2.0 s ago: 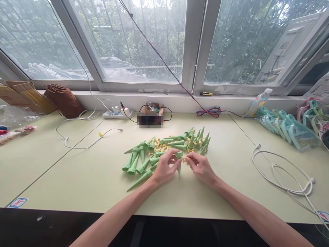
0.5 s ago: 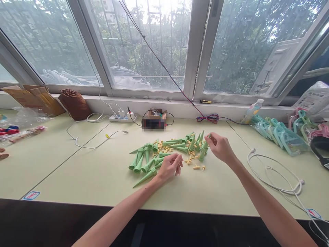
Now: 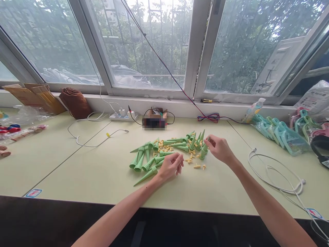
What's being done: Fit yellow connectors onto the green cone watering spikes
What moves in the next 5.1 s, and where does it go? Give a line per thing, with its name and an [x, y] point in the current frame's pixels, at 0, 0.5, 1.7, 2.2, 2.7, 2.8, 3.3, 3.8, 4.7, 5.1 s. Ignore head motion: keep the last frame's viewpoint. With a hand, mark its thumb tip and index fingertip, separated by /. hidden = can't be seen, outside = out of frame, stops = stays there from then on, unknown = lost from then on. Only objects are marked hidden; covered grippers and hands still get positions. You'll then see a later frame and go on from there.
green cone watering spike: [147, 176] [147, 176] [169, 170] [174, 158] [175, 154] [175, 154] [176, 154] stops
small yellow connector: hidden hidden [185, 162] [181, 154] [182, 151] [182, 151] stops
left hand: [183, 156]/[184, 164] [188, 167]/[187, 172] [168, 173]/[168, 172] [179, 151]/[178, 146] [176, 149]/[176, 145] [176, 150]/[176, 144] [177, 152]/[177, 145] [177, 153]/[178, 146] [177, 155]/[179, 148] [177, 156]/[180, 150]
right hand: [205, 139]/[209, 145] [210, 147]/[212, 150] [189, 164]/[189, 165] [182, 159]/[183, 162] [184, 154]/[183, 154] [184, 155]/[183, 154] [184, 155]/[182, 154] stops

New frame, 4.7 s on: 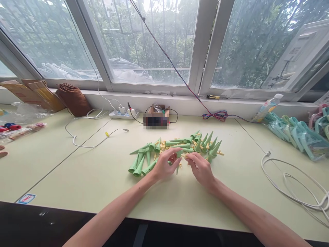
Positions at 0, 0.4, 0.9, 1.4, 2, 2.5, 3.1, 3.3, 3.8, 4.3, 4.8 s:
green cone watering spike: [178, 160] [179, 161] [179, 161] [180, 162] [181, 161] [182, 159] [180, 159] [182, 159] [184, 155] [181, 157] [184, 160]
left hand: [180, 159]/[183, 151] [181, 160]/[184, 153] [181, 161]/[185, 153] [182, 163]/[187, 155] [183, 160]/[185, 151] [183, 161]/[186, 152] [179, 151]/[183, 155] [181, 155]/[183, 152] [183, 161]/[182, 148] [179, 153]/[182, 152] [182, 158]/[183, 150]
right hand: [189, 159]/[185, 159] [189, 159]/[186, 161] [189, 160]/[187, 162] [189, 159]/[189, 167] [188, 158]/[186, 161] [188, 157]/[189, 164] [190, 160]/[187, 166] [189, 159]/[189, 166] stops

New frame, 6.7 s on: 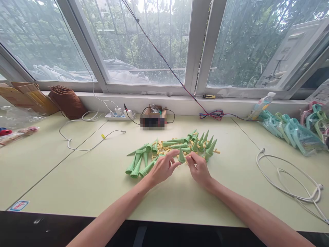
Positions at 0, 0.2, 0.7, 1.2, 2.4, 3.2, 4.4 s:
left hand: [180, 163]/[178, 152] [180, 160]/[178, 151] [178, 155]/[179, 152] [182, 163]/[177, 149] [182, 163]/[177, 148] [177, 152]/[179, 153] [176, 151]/[180, 154]

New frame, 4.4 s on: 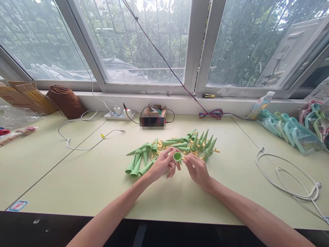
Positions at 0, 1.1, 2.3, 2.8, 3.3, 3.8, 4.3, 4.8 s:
green cone watering spike: [178, 157] [180, 159] [180, 164] [180, 161] [179, 163] [178, 163] [175, 161] [174, 160]
small yellow connector: [184, 160] [185, 157] [185, 159] [184, 158] [182, 159] [182, 159] [178, 155] [177, 154]
left hand: [176, 150]/[180, 153] [180, 165]/[180, 149] [180, 158]/[180, 152] [182, 162]/[179, 154] [181, 158]/[180, 151] [180, 157]/[180, 151] [176, 151]/[177, 146] [174, 151]/[176, 145]
right hand: [187, 160]/[185, 166] [185, 157]/[191, 165] [187, 159]/[188, 167] [185, 157]/[186, 167] [183, 158]/[185, 167] [182, 160]/[186, 168] [184, 159]/[183, 164] [186, 156]/[185, 159]

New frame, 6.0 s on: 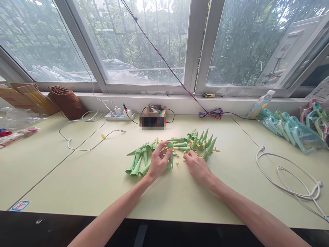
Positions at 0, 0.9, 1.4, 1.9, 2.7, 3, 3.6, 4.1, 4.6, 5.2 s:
small yellow connector: [174, 153] [177, 153] [178, 153] [179, 155] stops
left hand: [172, 149]/[171, 143] [176, 153]/[177, 147] [176, 154]/[177, 147] [178, 155]/[178, 149] stops
right hand: [189, 160]/[186, 162] [186, 155]/[184, 153] [187, 155]/[183, 151] [186, 156]/[183, 152] [186, 156]/[183, 153] [185, 157]/[182, 155] [184, 157]/[182, 155] [184, 156]/[182, 156] [185, 155]/[185, 164] [184, 156]/[184, 161]

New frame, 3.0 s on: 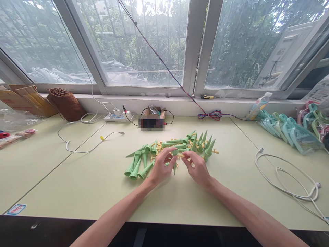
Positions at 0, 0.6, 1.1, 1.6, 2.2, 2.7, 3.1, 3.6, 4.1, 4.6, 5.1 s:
right hand: [184, 158]/[181, 157] [183, 158]/[181, 157] [183, 158]/[182, 158] [184, 157]/[185, 165] [184, 157]/[183, 162] [183, 157]/[182, 161] [183, 159]/[182, 158] [183, 159]/[182, 158] [183, 158]/[183, 159] [184, 158]/[183, 163] [184, 158]/[184, 163]

